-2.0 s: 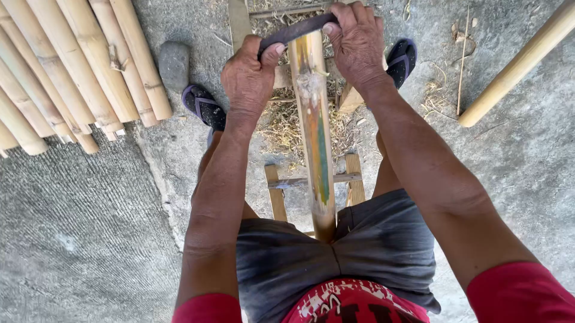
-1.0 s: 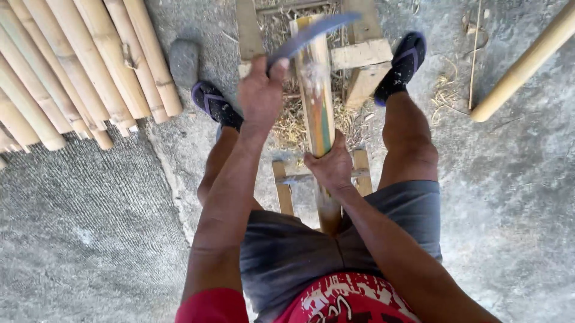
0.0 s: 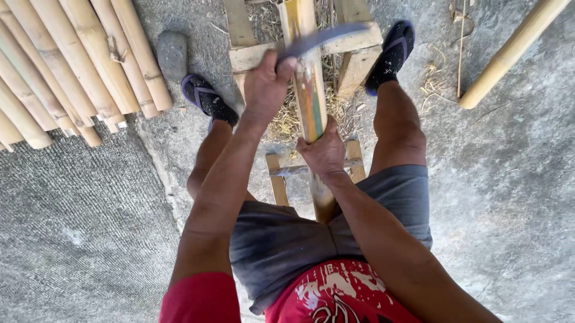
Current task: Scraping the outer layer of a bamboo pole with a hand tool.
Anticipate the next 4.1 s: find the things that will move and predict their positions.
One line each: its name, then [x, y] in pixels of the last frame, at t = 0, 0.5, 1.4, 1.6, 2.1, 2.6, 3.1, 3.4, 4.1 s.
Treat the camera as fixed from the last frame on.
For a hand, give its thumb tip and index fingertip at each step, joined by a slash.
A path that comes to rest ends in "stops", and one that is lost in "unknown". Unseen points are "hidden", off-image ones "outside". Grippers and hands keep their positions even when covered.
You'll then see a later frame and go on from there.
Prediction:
curved metal sickle blade: [319, 37] [320, 53] [325, 62] [320, 62] [320, 49] [309, 30] [302, 35] [302, 41] [307, 67]
left hand: [291, 59]/[285, 58] [294, 65]/[287, 69] [291, 68]/[282, 66] [293, 79]/[281, 80] [292, 67]/[283, 68] [284, 56]/[279, 62] [287, 46]/[276, 54] [285, 54]/[275, 61] [292, 78]/[280, 79]
right hand: [303, 140]/[328, 114] [305, 138]/[327, 113] [304, 139]/[332, 114] [303, 141]/[328, 115] [303, 143]/[329, 116] [326, 85]/[341, 66] [331, 20]/[338, 19] [327, 29]/[335, 24] [330, 60]/[336, 51]

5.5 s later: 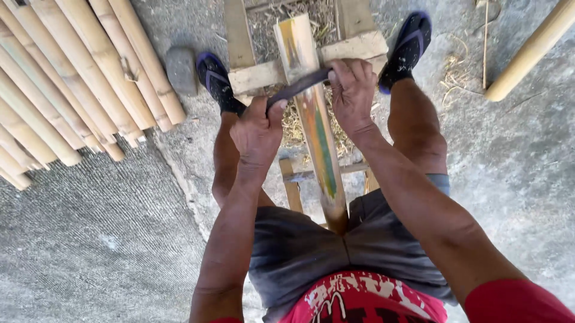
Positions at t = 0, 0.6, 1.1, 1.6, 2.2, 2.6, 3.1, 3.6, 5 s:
curved metal sickle blade: [302, 84] [300, 82] [295, 76] [292, 71] [296, 78] [299, 81] [297, 88] [295, 89] [309, 65]
left hand: [281, 101]/[270, 105] [278, 98]/[265, 97] [274, 98]/[268, 95] [274, 94]/[265, 94] [276, 100]/[271, 97] [280, 100]/[276, 101] [280, 106]/[273, 103] [274, 105]/[269, 104] [280, 91]/[273, 94]
right hand: [329, 70]/[328, 65] [326, 67]/[322, 60] [332, 49]/[329, 56] [323, 49]/[328, 43] [328, 57]/[335, 53] [327, 59]/[326, 58] [324, 68]/[322, 59] [323, 68]/[320, 63] [310, 177]/[334, 151]

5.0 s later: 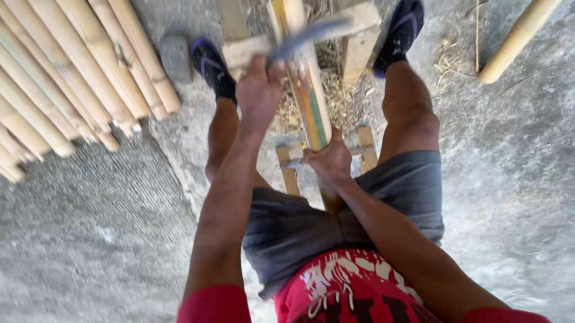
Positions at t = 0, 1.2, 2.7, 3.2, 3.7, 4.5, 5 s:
curved metal sickle blade: [307, 35] [304, 41] [294, 50] [292, 61] [321, 143] [303, 83] [294, 34]
left hand: [277, 62]/[271, 66] [282, 60]/[271, 66] [276, 72]/[263, 81] [275, 81]/[263, 79] [305, 158]/[295, 159] [286, 102]/[274, 101] [275, 59]/[266, 59]
right hand: [307, 154]/[332, 128] [337, 43]/[339, 26] [316, 38]/[316, 30] [318, 44]/[320, 39] [340, 134]/[345, 129] [332, 71]/[333, 65] [323, 19]/[327, 12]

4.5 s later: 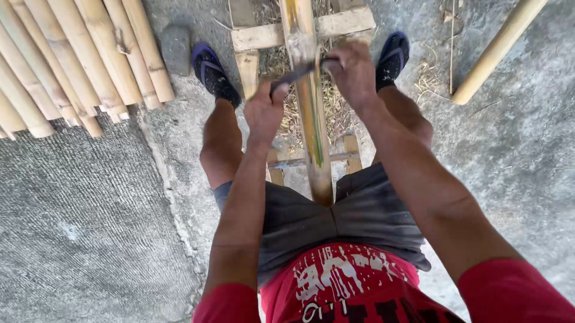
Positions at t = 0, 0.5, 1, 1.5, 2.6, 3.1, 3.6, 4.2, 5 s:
curved metal sickle blade: [301, 71] [296, 28] [294, 34] [304, 99] [323, 174] [320, 172] [328, 142] [324, 154] [302, 67]
left hand: [286, 86]/[274, 87] [278, 47]/[269, 48] [279, 55]/[270, 56] [291, 112]/[281, 114] [316, 184]/[309, 184] [315, 181]/[310, 184] [312, 166]/[311, 169] [305, 165]/[298, 160] [285, 83]/[276, 86]
right hand: [327, 63]/[328, 57] [321, 18]/[325, 11] [311, 24]/[323, 17] [323, 93]/[329, 85] [331, 154]/[333, 154] [324, 157]/[329, 154] [352, 100]/[359, 112] [339, 154]/[345, 150] [327, 69]/[329, 61]

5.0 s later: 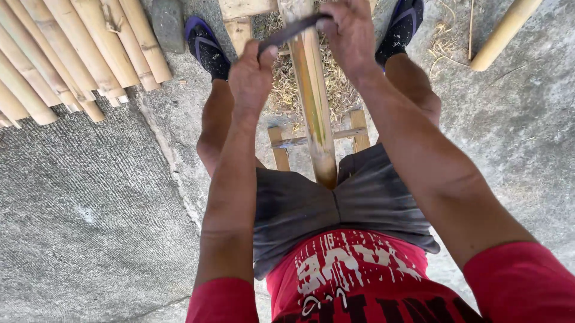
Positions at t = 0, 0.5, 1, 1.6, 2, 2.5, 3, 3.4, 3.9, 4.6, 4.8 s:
curved metal sickle blade: [293, 30] [305, 88] [293, 13] [292, 20] [311, 87] [312, 80] [285, 14] [309, 86] [294, 29] [305, 82] [308, 98]
left hand: [274, 50]/[264, 53] [287, 102]/[277, 105] [276, 35]/[266, 41] [279, 36]/[268, 41] [293, 100]/[282, 102] [291, 95]/[282, 96] [271, 29]/[259, 32] [286, 96]/[278, 98] [277, 45]/[264, 44] [288, 93]/[276, 96] [290, 110]/[279, 112]
right hand: [323, 32]/[325, 21] [327, 83]/[332, 73] [329, 9]/[332, 7] [332, 11]/[337, 17] [334, 72]/[338, 67] [337, 70]/[342, 65] [331, 4]/[335, 11] [335, 73]/[341, 72] [340, 13]/[340, 22] [331, 75]/[338, 67] [333, 93]/[339, 87]

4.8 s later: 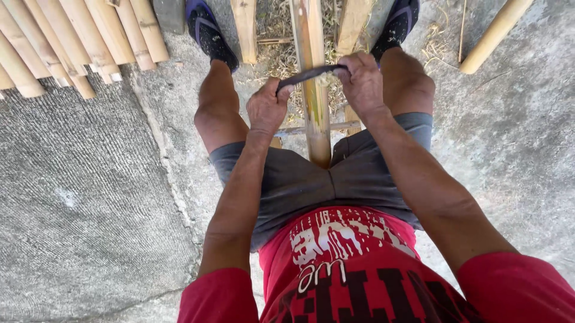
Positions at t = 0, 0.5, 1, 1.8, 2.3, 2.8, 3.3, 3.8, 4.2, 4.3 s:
curved metal sickle blade: [310, 74] [307, 37] outside [303, 20] [306, 23] [314, 94] [295, 3] [313, 111] [288, 3] [299, 16]
left hand: [292, 84]/[280, 87] [285, 49]/[275, 55] [281, 4]/[268, 3] [281, 25]/[270, 25] [287, 36]/[273, 38] [295, 105]/[284, 107] [282, 20]/[270, 26] [292, 117]/[283, 116] [281, 19]/[270, 20] [283, 32]/[271, 34]
right hand: [334, 70]/[341, 63] [336, 29]/[340, 23] outside [337, 0]/outside [330, 18]/[339, 7] [336, 90]/[344, 85] [341, 1]/[336, 6] [336, 100]/[339, 96] unknown

